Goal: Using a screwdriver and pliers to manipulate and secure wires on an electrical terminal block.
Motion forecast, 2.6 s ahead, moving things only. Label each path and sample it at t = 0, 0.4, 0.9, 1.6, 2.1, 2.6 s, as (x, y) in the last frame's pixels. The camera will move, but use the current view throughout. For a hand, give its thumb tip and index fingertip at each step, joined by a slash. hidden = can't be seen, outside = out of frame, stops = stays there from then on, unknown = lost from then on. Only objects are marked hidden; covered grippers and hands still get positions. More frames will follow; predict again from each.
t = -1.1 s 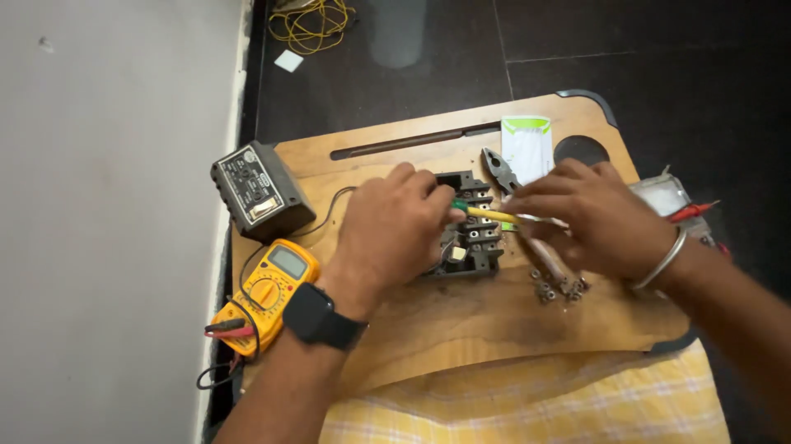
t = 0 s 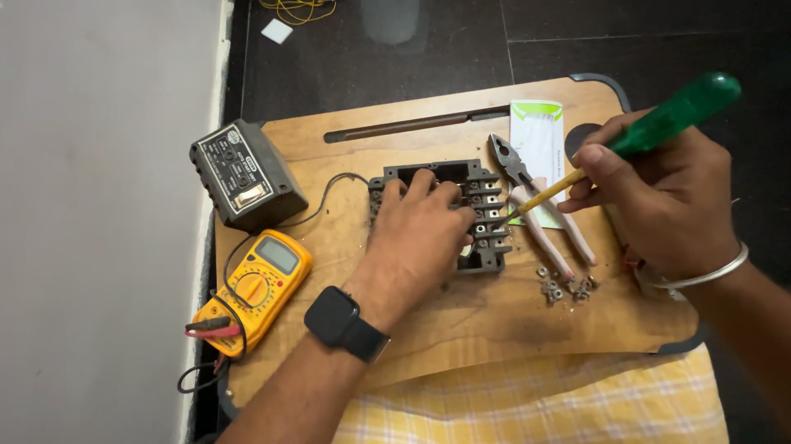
green-handled screwdriver with yellow shaft: (614, 148) (575, 187) (499, 181) (483, 217) (534, 161) (509, 169)
left hand: (462, 243)/(460, 231) (448, 251)/(453, 245) (459, 257)/(473, 237) (446, 234)/(454, 229) (549, 218)/(530, 173) (542, 194)/(524, 149)
right hand: (587, 150)/(589, 142) (548, 184)/(555, 175) (471, 208)/(482, 188) (465, 229)/(478, 208) (512, 190)/(524, 155) (522, 190)/(524, 169)

